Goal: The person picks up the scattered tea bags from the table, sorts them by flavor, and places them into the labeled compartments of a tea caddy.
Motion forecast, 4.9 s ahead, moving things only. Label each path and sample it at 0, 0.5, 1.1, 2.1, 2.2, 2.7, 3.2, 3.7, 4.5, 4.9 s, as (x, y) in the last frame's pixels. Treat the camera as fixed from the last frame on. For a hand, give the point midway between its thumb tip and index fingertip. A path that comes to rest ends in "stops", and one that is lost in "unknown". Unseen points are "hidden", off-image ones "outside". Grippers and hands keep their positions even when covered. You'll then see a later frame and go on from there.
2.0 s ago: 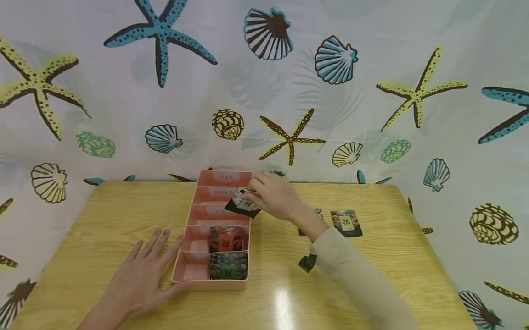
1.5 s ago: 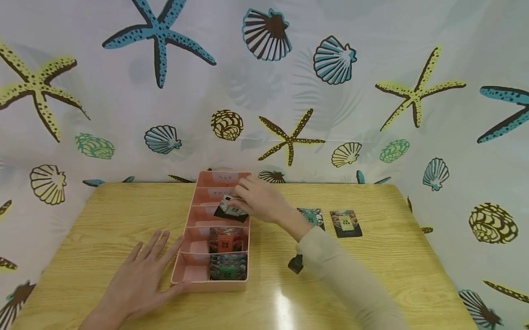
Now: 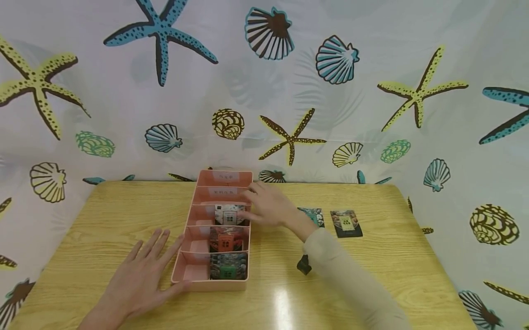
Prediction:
teal-label tea bag: (312, 219) (312, 219) (312, 219) (310, 222) (310, 222) (311, 222) (312, 221) (313, 220) (303, 211) (288, 204)
right hand: (230, 200) (247, 201) (264, 204) (282, 209) (283, 209) (286, 210) (287, 208) (288, 205) (282, 198) (269, 191)

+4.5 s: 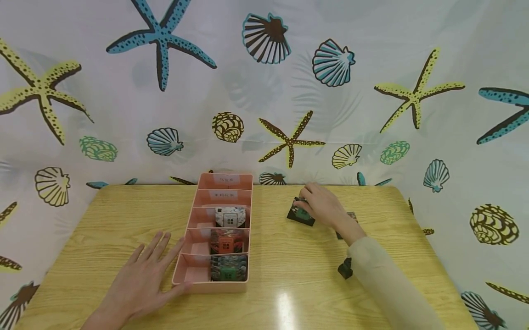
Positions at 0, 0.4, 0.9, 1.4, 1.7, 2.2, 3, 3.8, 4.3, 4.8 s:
teal-label tea bag: (302, 212) (287, 205) (272, 196) (257, 188) (246, 186) (233, 194) (231, 200) (234, 198) stops
right hand: (282, 200) (269, 193) (257, 184) (244, 177) (234, 175) (223, 182) (218, 198) (220, 194) (231, 193) (249, 196)

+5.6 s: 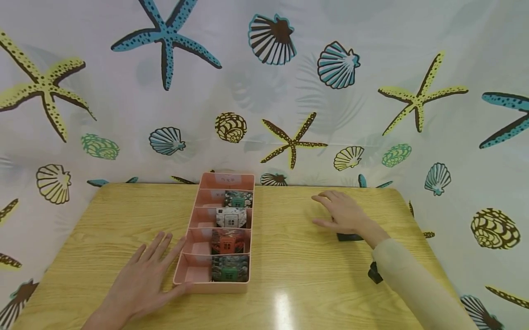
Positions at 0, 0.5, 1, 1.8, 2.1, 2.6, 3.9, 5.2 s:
yellow-label tea bag: (349, 234) (349, 234) (347, 227) (349, 227) (349, 227) (348, 229) (327, 214) (283, 195)
right hand: (294, 204) (313, 209) (319, 213) (319, 215) (319, 215) (321, 214) (306, 203) (268, 186)

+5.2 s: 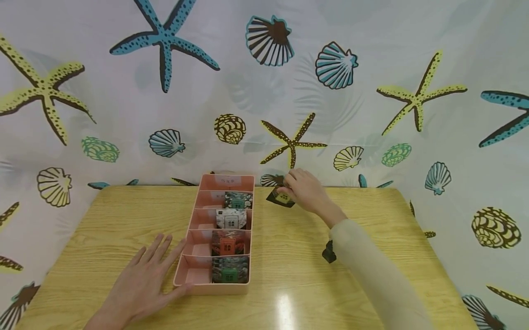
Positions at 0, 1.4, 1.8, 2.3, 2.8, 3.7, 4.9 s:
yellow-label tea bag: (282, 196) (244, 178) (240, 178) (236, 185) (234, 187) (233, 184) hidden
right hand: (268, 187) (233, 170) (229, 171) (227, 179) (226, 183) (229, 179) unknown

